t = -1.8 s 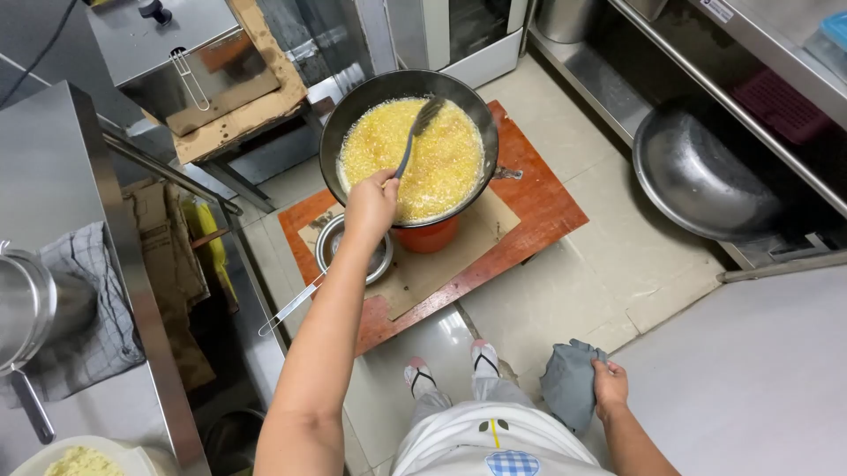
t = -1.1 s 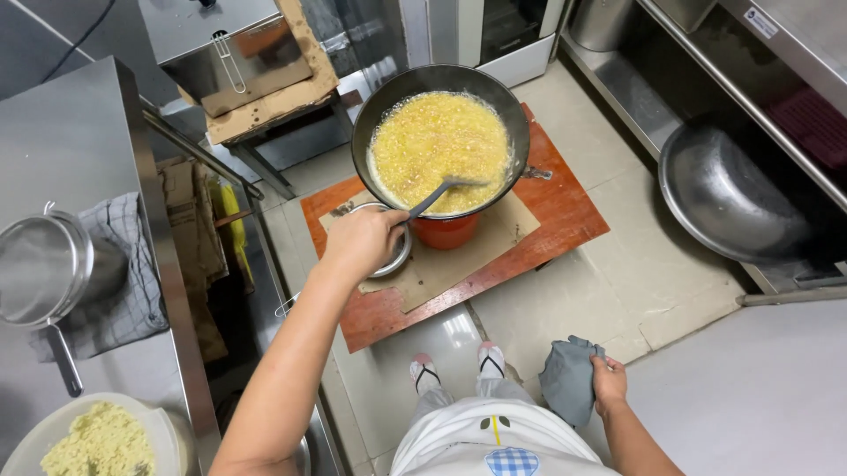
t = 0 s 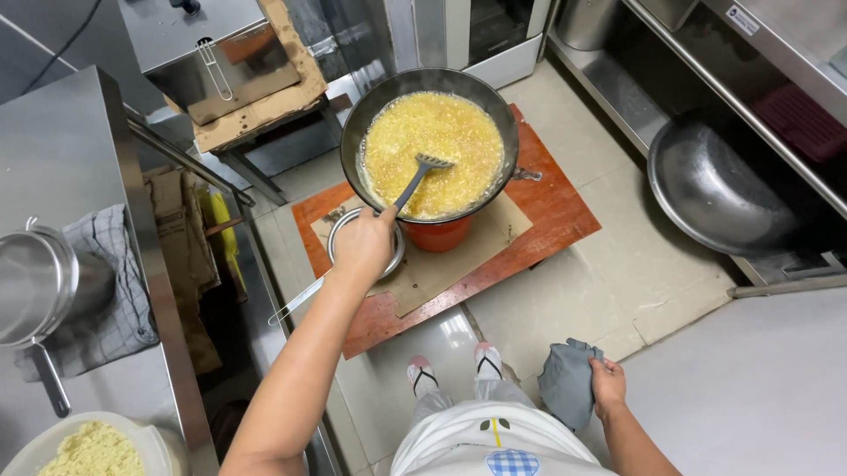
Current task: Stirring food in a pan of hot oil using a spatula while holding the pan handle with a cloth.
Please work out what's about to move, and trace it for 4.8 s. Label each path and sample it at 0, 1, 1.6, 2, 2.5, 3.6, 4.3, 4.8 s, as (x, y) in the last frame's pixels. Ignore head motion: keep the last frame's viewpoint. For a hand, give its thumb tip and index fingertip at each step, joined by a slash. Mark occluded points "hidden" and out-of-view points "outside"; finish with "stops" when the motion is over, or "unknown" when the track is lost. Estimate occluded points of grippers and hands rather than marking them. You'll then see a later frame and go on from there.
dark grey slotted spatula: (413, 184) (380, 176) (370, 211) (380, 223) (401, 176) (418, 205) (387, 231) (413, 196)
plain grey cloth: (568, 382) (564, 379) (560, 376) (563, 378) (561, 358) (547, 218) stops
left hand: (375, 235)/(393, 207) (349, 230)/(362, 204) (326, 260)/(351, 235) (330, 270)/(356, 256) (377, 218)/(384, 207) (389, 256)/(395, 241) (353, 272)/(361, 265) (389, 236)/(396, 225)
right hand: (590, 354)/(600, 358) (586, 351)/(597, 355) (579, 347)/(591, 350) (582, 349)/(594, 352) (579, 326)/(589, 331) (546, 174)/(554, 167) (535, 173)/(541, 163) (538, 173)/(542, 165)

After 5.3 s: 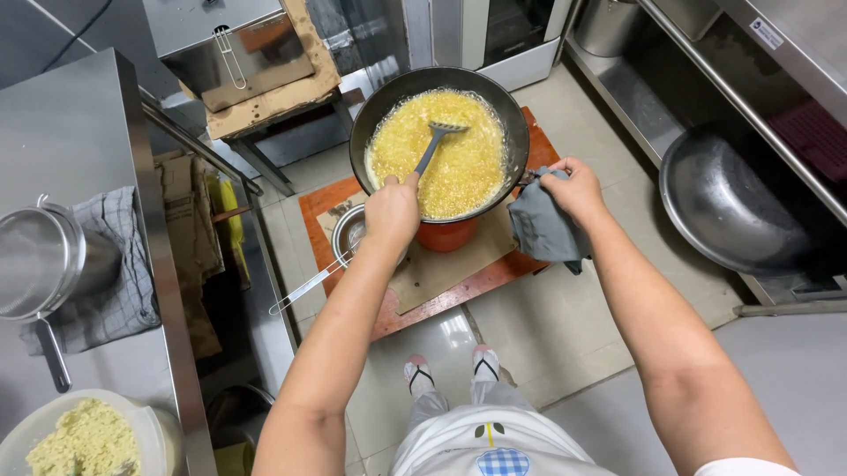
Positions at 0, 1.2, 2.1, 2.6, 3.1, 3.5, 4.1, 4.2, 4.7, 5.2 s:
dark grey slotted spatula: (429, 152) (379, 206) (429, 165) (449, 162) (435, 201) (387, 202) (417, 196) (424, 187) (424, 155) (381, 183)
left hand: (411, 192)/(414, 181) (344, 243)/(351, 240) (410, 206)/(414, 195) (438, 206)/(439, 194) (407, 238)/(414, 229) (345, 236)/(356, 227) (389, 237)/(396, 226) (399, 230)/(404, 217) (401, 201)/(406, 186) (359, 227)/(366, 217)

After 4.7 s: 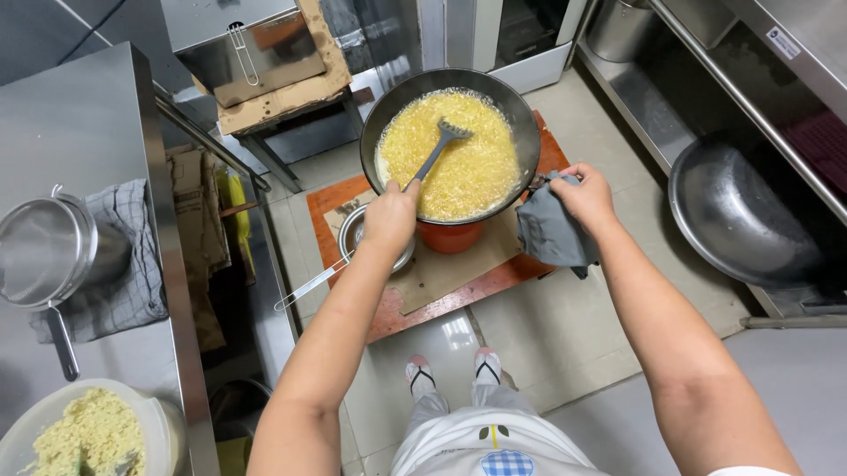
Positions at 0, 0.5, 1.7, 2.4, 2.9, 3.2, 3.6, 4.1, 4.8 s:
dark grey slotted spatula: (434, 155) (391, 182) (415, 181) (450, 159) (440, 202) (403, 201) (408, 217) (452, 185) (425, 174)
left hand: (410, 200)/(415, 185) (368, 224)/(375, 215) (387, 220)/(397, 217) (433, 207)/(435, 195) (403, 241)/(414, 234) (357, 239)/(372, 226) (370, 252)/(381, 237) (435, 223)/(436, 213) (403, 218)/(408, 212)

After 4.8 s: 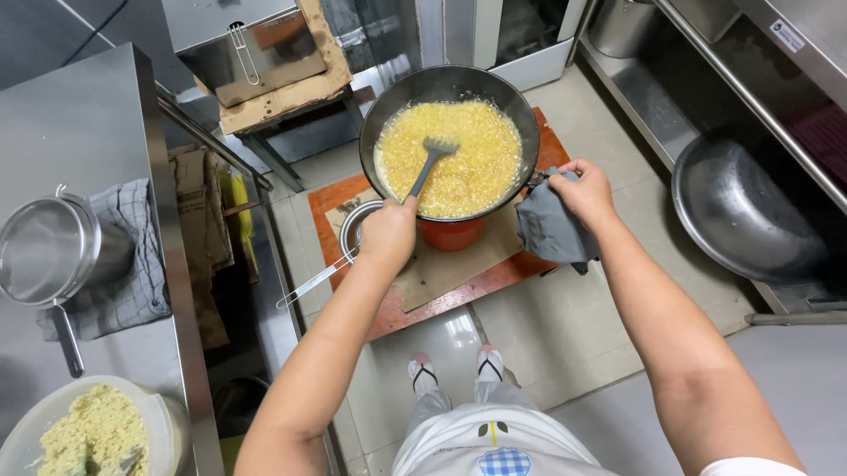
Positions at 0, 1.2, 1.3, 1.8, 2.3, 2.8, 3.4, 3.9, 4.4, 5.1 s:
dark grey slotted spatula: (425, 172) (418, 205) (426, 195) (437, 151) (453, 185) (412, 215) (380, 205) (404, 159) (444, 178) (398, 207)
left hand: (403, 216)/(408, 211) (389, 244)/(397, 240) (399, 236)/(405, 229) (419, 196)/(424, 184) (435, 228)/(434, 220) (376, 249)/(385, 242) (344, 239)/(352, 240) (381, 194)/(388, 190) (422, 220)/(429, 208) (370, 261)/(374, 244)
right hand: (552, 179)/(558, 172) (552, 179)/(558, 171) (552, 179)/(557, 172) (552, 178)/(558, 171) (554, 179)/(559, 172) (554, 178)/(559, 170) (553, 178)/(558, 171) (553, 181)/(557, 174) (552, 180)/(558, 173) (572, 190)/(580, 182)

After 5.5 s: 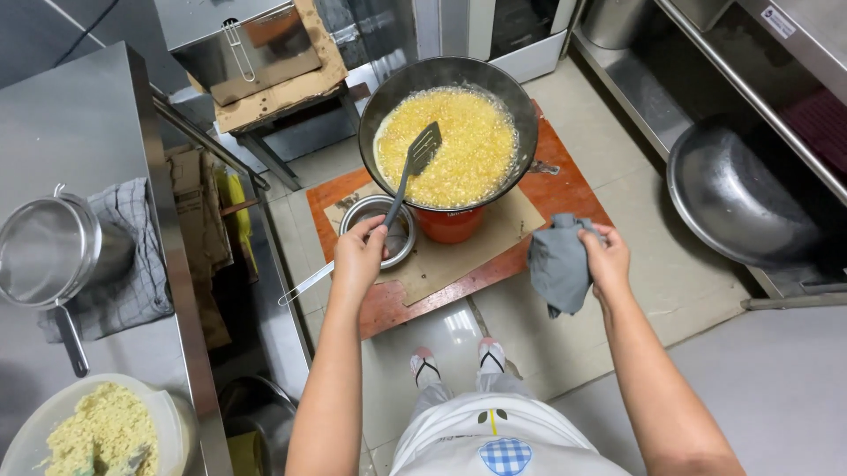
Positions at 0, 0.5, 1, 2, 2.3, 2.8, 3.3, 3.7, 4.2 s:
dark grey slotted spatula: (404, 181) (412, 180) (404, 178) (409, 178) (401, 184) (388, 181) (390, 181) (402, 187) (420, 187)
plain grey cloth: (560, 264) (556, 318) (552, 334) (549, 345) (547, 342) (625, 301) (558, 295) (515, 303) (500, 288)
left hand: (383, 231)/(386, 221) (394, 221)/(396, 212) (383, 231)/(387, 219) (404, 250)/(401, 228) (400, 260)/(397, 240) (384, 263)/(380, 244) (395, 259)/(389, 243) (413, 263)/(411, 245) (413, 273)/(415, 253)
right hand: (583, 229)/(590, 225) (578, 285)/(585, 282) (571, 303)/(577, 301) (568, 312)/(574, 310) (566, 311)/(573, 308) (734, 316)/(683, 253) (581, 295)/(568, 287) (554, 313)/(533, 281) (535, 315)/(515, 267)

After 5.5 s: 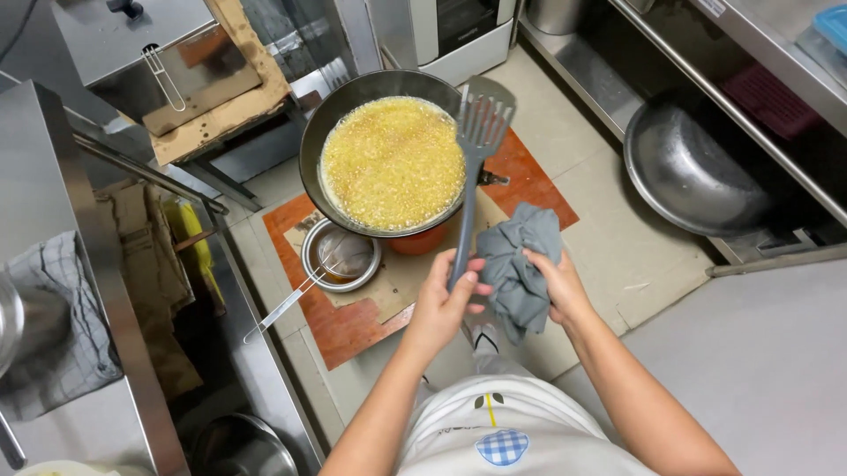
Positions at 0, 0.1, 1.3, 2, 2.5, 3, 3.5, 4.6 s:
dark grey slotted spatula: (471, 178) (457, 182) (414, 203) (415, 208) (413, 206) (394, 203) (405, 193) (386, 231)
plain grey cloth: (517, 267) (523, 254) (533, 205) (529, 208) (527, 212) (531, 207) stops
left hand: (472, 274)/(470, 255) (461, 273)/(458, 253) (428, 276)/(418, 261) (430, 279)/(422, 265) (425, 275)/(413, 260) (399, 261)/(389, 242) (409, 262)/(398, 240) (356, 287)/(365, 279)
right hand: (523, 246)/(538, 233) (529, 234)/(547, 219) (522, 193)/(511, 167) (511, 173)/(508, 159) (506, 178)/(511, 158) (514, 170)/(519, 152) (515, 171)/(519, 171) (512, 174)/(517, 174)

